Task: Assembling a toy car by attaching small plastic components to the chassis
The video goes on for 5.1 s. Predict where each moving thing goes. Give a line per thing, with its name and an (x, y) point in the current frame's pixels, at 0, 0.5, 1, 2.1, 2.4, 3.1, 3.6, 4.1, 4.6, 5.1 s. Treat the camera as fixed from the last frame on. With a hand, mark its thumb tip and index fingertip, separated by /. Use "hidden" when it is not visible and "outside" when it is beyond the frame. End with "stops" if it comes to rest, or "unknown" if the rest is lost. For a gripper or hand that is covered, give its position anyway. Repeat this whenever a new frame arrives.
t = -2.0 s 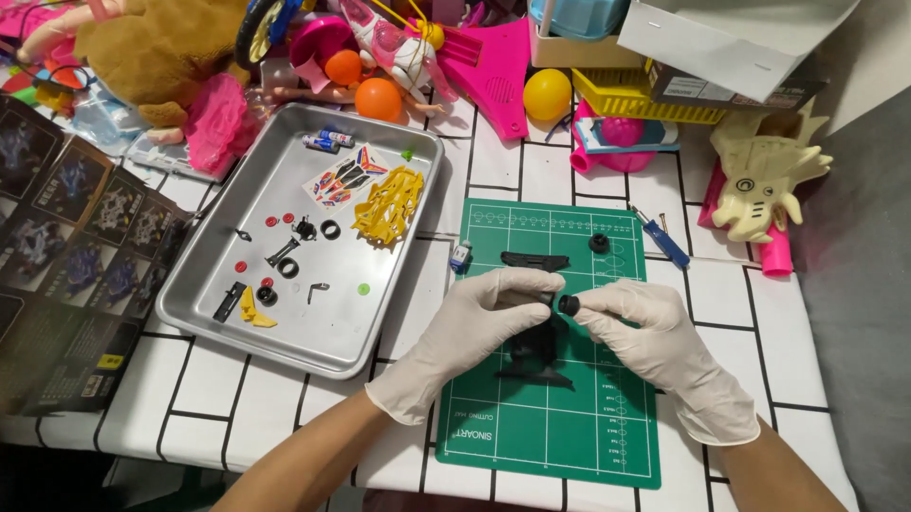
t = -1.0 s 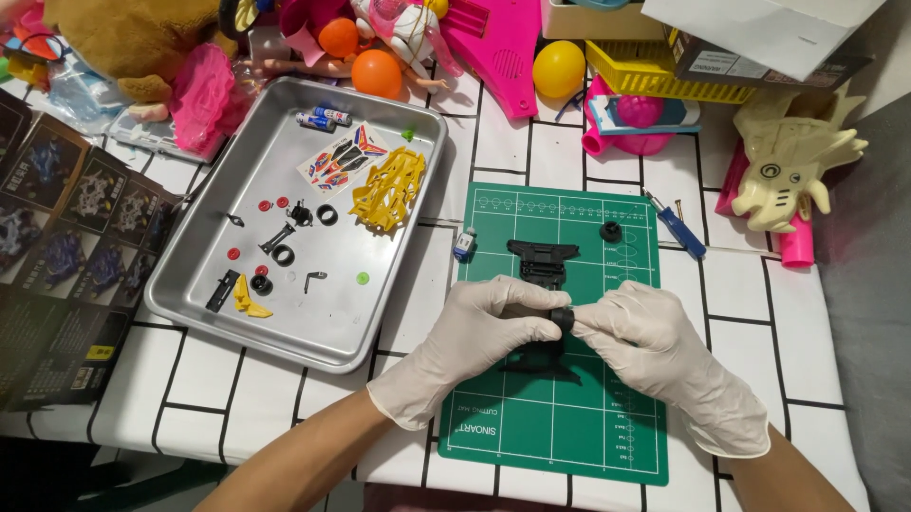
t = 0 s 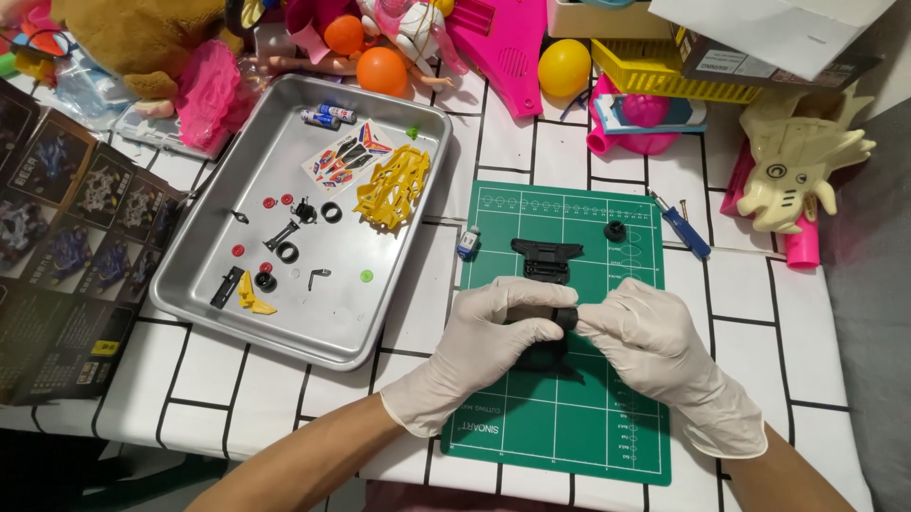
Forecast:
black wheel with metal axle: (565, 317) (567, 323) (559, 322) (561, 326) (560, 329) (556, 326) (556, 327) (554, 330) (552, 301) (552, 309)
left hand: (569, 330)/(567, 291) (569, 337)/(574, 300) (565, 333)/(568, 297) (563, 341)/(565, 302) (567, 343)/(568, 306) (564, 342)/(562, 302) (568, 344)/(566, 304) (565, 349)/(564, 307) (542, 291)/(553, 264) (556, 320)/(554, 284)
right hand: (583, 317)/(565, 316) (587, 312)/(571, 319) (581, 314)/(553, 311) (576, 322)/(559, 325) (583, 316)/(562, 322) (581, 312)/(568, 323) (579, 313)/(567, 325) (570, 312)/(586, 346) (580, 306)/(570, 307) (575, 320)/(557, 318)

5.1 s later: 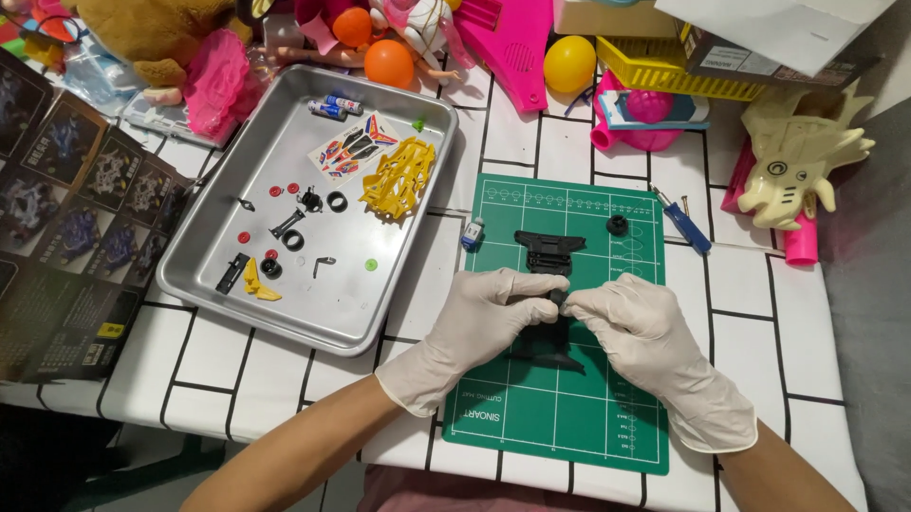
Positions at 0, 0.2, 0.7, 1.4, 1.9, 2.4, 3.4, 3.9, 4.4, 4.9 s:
black wheel with metal axle: (557, 297) (555, 290) (557, 301) (552, 285) (621, 261) (635, 250) stops
left hand: (561, 308)/(559, 272) (558, 301)/(561, 271) (562, 314)/(561, 277) (549, 284)/(558, 257) (524, 261)/(532, 239) (475, 225)/(480, 201) (493, 243)/(499, 220) (522, 273)/(525, 254) (528, 303)/(534, 283) (473, 254)/(478, 236)
right hand: (579, 308)/(562, 305) (578, 303)/(561, 300) (575, 307)/(562, 308) (586, 303)/(584, 281) (637, 250)/(638, 240) (654, 233)/(653, 227) (671, 225)/(676, 210) (655, 256)/(653, 240) (582, 323)/(576, 308) (587, 321)/(583, 302)

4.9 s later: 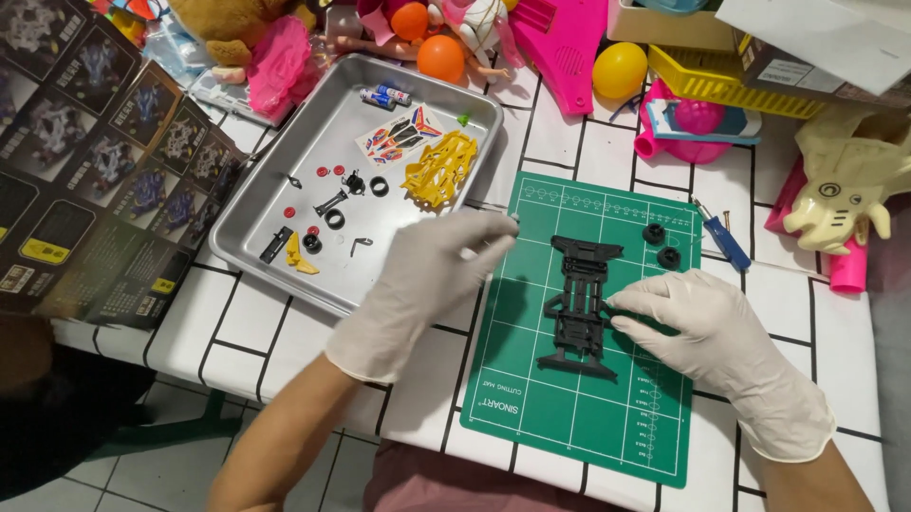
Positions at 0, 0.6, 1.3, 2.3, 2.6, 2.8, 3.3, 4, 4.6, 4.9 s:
left hand: (510, 244)/(516, 228) (340, 188)/(356, 177) (316, 176)/(338, 183) (400, 184)/(402, 157) (582, 299)/(602, 259) (596, 305)/(627, 269) (604, 305)/(634, 279) (604, 306)/(616, 251) (589, 308)/(612, 252) (585, 308)/(602, 256)
right hand: (616, 324)/(613, 305) (623, 314)/(616, 295) (626, 312)/(618, 295) (628, 306)/(627, 285) (614, 323)/(606, 292) (608, 330)/(606, 301) (599, 314)/(606, 300) (597, 310)/(604, 300) (605, 303)/(610, 287) (604, 306)/(598, 287)

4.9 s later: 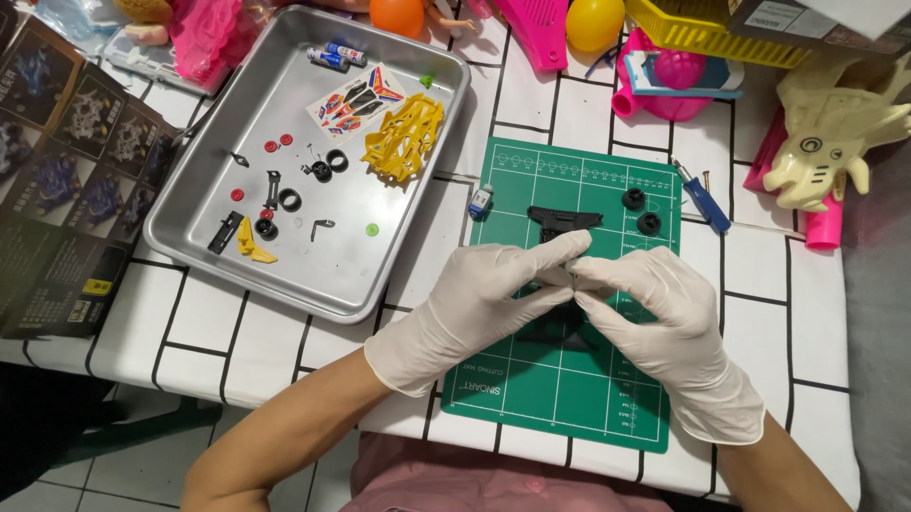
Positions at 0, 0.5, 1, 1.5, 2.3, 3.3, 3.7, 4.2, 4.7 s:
tiny metal bushing: (574, 279) (553, 296) hidden hidden hidden hidden hidden hidden hidden
left hand: (565, 286)/(582, 231) (535, 334)/(542, 247) (526, 347)/(537, 237) (526, 346)/(539, 246) (528, 346)/(540, 233) (530, 344)/(539, 230) (540, 356)/(543, 242) stops
right hand: (585, 284)/(578, 266) (557, 299)/(549, 262) (560, 291)/(548, 268) (558, 280)/(540, 271) (558, 289)/(552, 255) (572, 293)/(544, 274) (576, 300)/(563, 289) (578, 305)/(560, 290) (592, 308)/(568, 294)

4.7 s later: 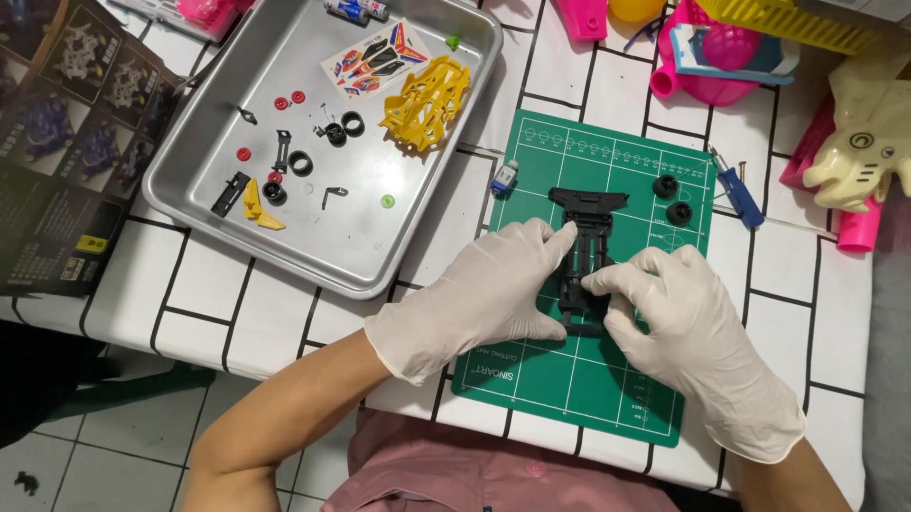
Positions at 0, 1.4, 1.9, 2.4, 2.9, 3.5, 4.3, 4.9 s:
left hand: (558, 344)/(571, 226) (560, 342)/(572, 227) (561, 342)/(572, 225) (560, 344)/(571, 228) (561, 344)/(572, 227) (356, 110)/(369, 108) (346, 99)/(356, 92) (645, 245)/(656, 253)
right hand: (618, 297)/(595, 282) (625, 305)/(607, 296) (631, 306)/(617, 303) (606, 308)/(596, 304) (609, 312)/(584, 293) (642, 276)/(643, 244) (656, 264)/(660, 234) (639, 272)/(649, 245)

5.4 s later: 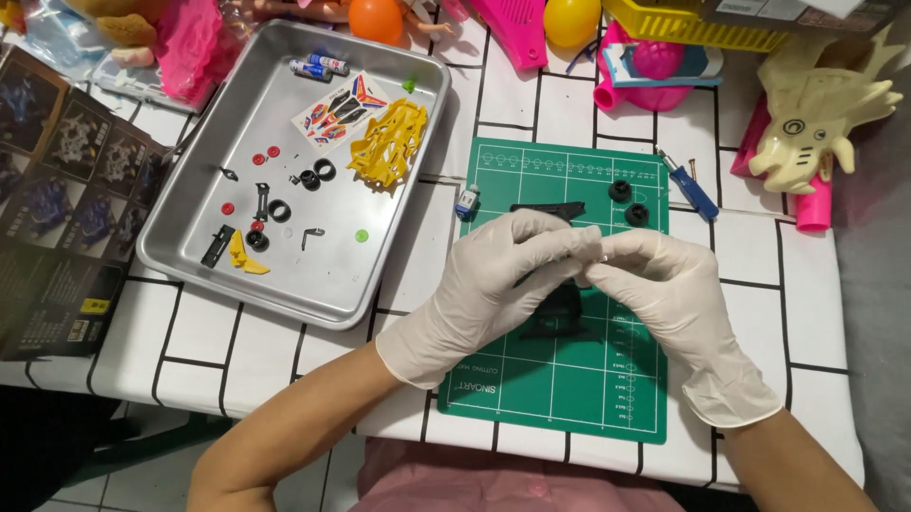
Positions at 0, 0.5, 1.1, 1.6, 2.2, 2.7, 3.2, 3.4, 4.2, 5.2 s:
tiny metal bushing: (596, 253) (590, 256) (583, 260) (572, 230) (549, 227) (548, 230) hidden hidden hidden hidden
left hand: (581, 255)/(595, 238) (583, 267)/(591, 228) (566, 255)/(566, 254) (525, 231)/(543, 195) (522, 239)/(542, 205) (532, 252)/(540, 229) (533, 252)/(539, 235) (533, 252)/(540, 237) (537, 249)/(543, 230) (535, 251)/(542, 225)
right hand: (577, 270)/(579, 247) (570, 292)/(557, 269) (590, 261)/(595, 225) (582, 226)/(572, 213) (563, 223)/(548, 221) (560, 226)/(550, 223) (561, 228)/(549, 228) (561, 226)/(552, 225) stops

